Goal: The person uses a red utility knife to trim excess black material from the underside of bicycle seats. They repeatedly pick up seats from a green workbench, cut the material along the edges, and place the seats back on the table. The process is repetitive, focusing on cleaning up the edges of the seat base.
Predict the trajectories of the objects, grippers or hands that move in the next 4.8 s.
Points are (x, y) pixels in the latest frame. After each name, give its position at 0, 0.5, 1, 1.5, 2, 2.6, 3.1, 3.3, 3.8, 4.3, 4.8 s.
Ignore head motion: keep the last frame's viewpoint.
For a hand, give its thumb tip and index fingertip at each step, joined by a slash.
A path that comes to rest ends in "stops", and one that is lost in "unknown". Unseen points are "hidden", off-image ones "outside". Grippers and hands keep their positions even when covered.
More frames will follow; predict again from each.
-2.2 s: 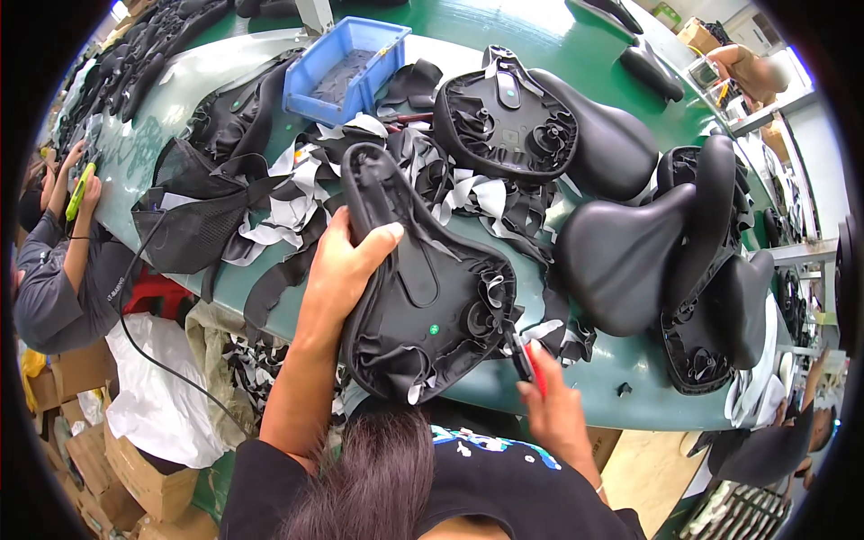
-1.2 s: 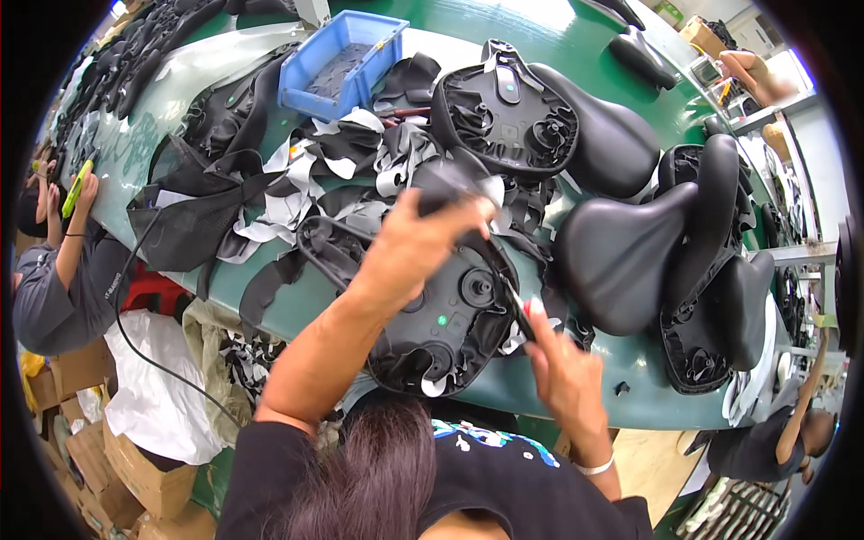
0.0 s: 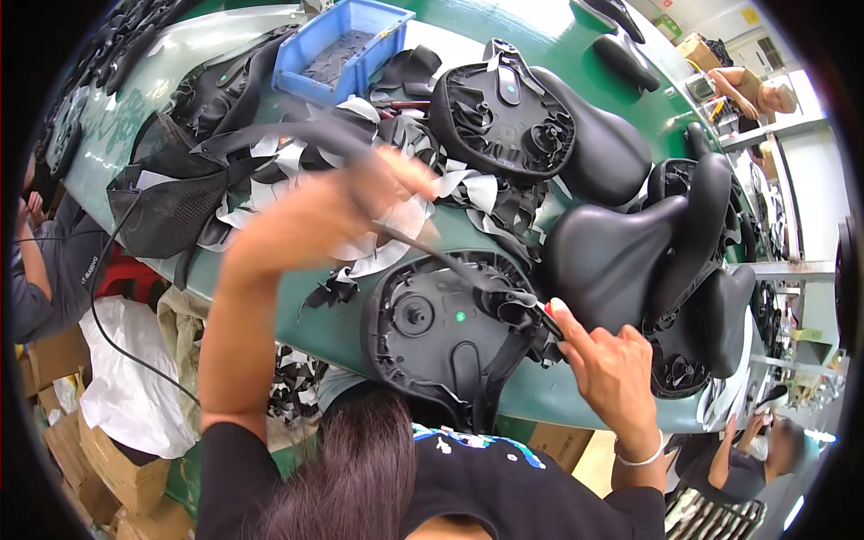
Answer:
red utility knife: (551, 325) (526, 389) (573, 247) (630, 70) (648, 34) (533, 344) (537, 299) (510, 358) (586, 220) (543, 284) (548, 299)
black bicycle seat: (452, 331) (452, 331) (457, 310) outside outside outside outside hidden hidden hidden hidden
black bicycle seat: (625, 61) (625, 61) (625, 61) (625, 61) (607, 18) (455, 252) (456, 248) (434, 281) (383, 278) (433, 297) (455, 293)
strip of black seat cover: (354, 169) (417, 172) hidden hidden hidden hidden hidden hidden hidden hidden hidden
strip of black seat cover: hidden hidden hidden hidden hidden hidden hidden hidden hidden (417, 210) (452, 247)
left hand: (388, 239)/(388, 207) (372, 82)/(422, 137) (424, 243)/(416, 225) (501, 285)/(499, 264) (501, 233)/(496, 220) (441, 198)/(436, 166) (465, 187)/(466, 171) (410, 213)/(407, 196) (317, 240)/(285, 203) (444, 221)/(431, 229) (484, 261)/(473, 256)
right hand: (569, 351)/(559, 304) (529, 410)/(538, 373) (547, 273)/(577, 229) (617, 60)/(626, 62) (627, 14)/(634, 21) (512, 364)/(519, 329) (552, 337)/(544, 292) (508, 384)/(529, 337) (550, 250)/(583, 217) (525, 315)/(556, 271) (551, 334)/(561, 289)

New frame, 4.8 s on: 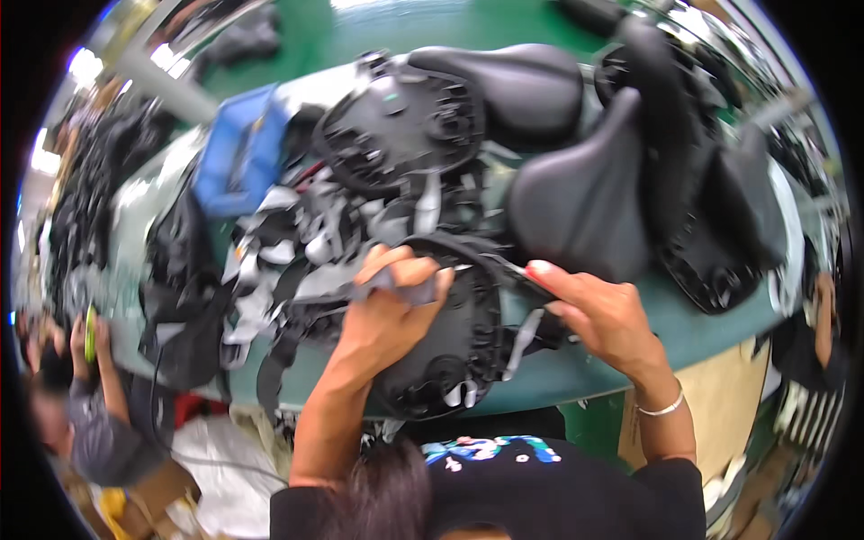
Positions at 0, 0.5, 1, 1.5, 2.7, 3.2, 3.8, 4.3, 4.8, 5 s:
red utility knife: (529, 281) (516, 315) (496, 271) (535, 303) (616, 199) (442, 169) (499, 369) (526, 274) (552, 363) (455, 284)
black bicycle seat: (429, 331) (429, 331) (429, 331) (429, 331) (376, 304) (231, 57) hidden hidden hidden hidden
black bicycle seat: (401, 124) (401, 124) (401, 124) (401, 124) (401, 124) (383, 123) (400, 319) (407, 304) (410, 349) (409, 356)
strip of black seat cover: (405, 286) (333, 262) (376, 249) (238, 381) (289, 288) hidden hidden hidden hidden hidden
left hand: (443, 281)/(429, 283) (328, 252)/(355, 264) (321, 226)/(354, 218) (182, 310)/(212, 348) (301, 272)/(317, 265) (410, 308)/(406, 289) (319, 340)/(330, 279) (389, 250)/(394, 239) (348, 331)/(350, 315) (349, 350)/(329, 325)
right hand: (553, 312)/(534, 266) (542, 346)/(523, 299) (544, 301)/(506, 266) (569, 323)/(528, 285) (569, 221)/(576, 201) (419, 171)/(422, 156) (487, 394)/(480, 374) (561, 292)/(503, 276) (547, 383)/(544, 330) (476, 303)/(474, 245)

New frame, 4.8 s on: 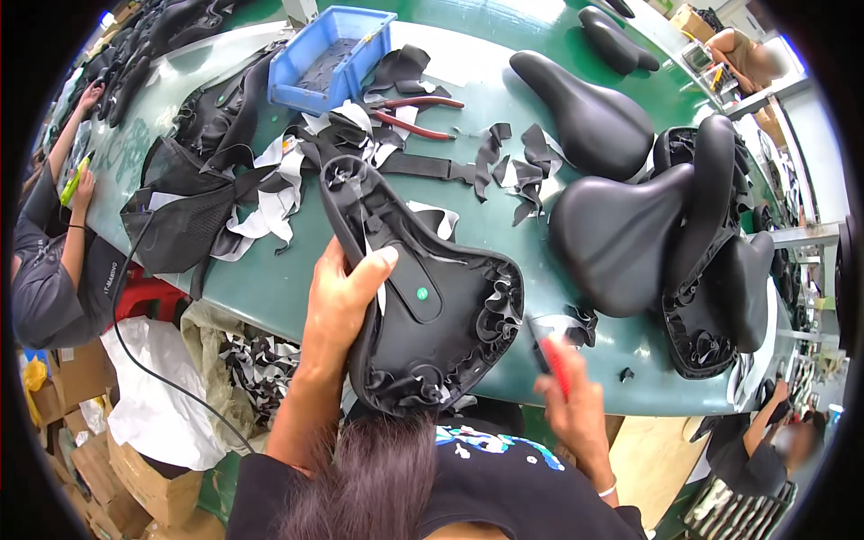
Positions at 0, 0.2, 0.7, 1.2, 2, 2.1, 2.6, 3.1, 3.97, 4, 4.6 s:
red utility knife: (551, 362) (504, 253) (560, 289) (523, 300) (531, 218) (519, 225) (557, 271) (560, 321) (586, 5) (579, 10) (631, 10)
black bicycle seat: (425, 300) (421, 306) (470, 311) stops
black bicycle seat: (616, 40) (616, 40) (616, 40) (616, 40) (616, 40) (616, 40) (616, 40) (616, 40) (616, 40) (616, 40) outside
strip of black seat cover: hidden hidden (483, 274) (410, 194) (435, 207) (388, 275) (439, 230) (369, 133) (442, 306) stops
left hand: (390, 251)/(386, 241) (383, 270)/(362, 241) (492, 273)/(468, 276) (430, 205)/(438, 210) (353, 183)/(415, 208) (329, 239)/(384, 293) (420, 238)/(416, 223) (333, 4)/(355, 76) (495, 249)/(503, 251) (494, 237)/(504, 240) (466, 146)/(488, 153)
right hand: (538, 380)/(555, 329) (513, 278)/(537, 226) (546, 309)/(559, 256) (539, 337)/(537, 289) (554, 235)/(518, 207) (553, 235)/(510, 220) (584, 304)/(561, 256) (572, 367)/(570, 314) outside outside (612, 5)/outside

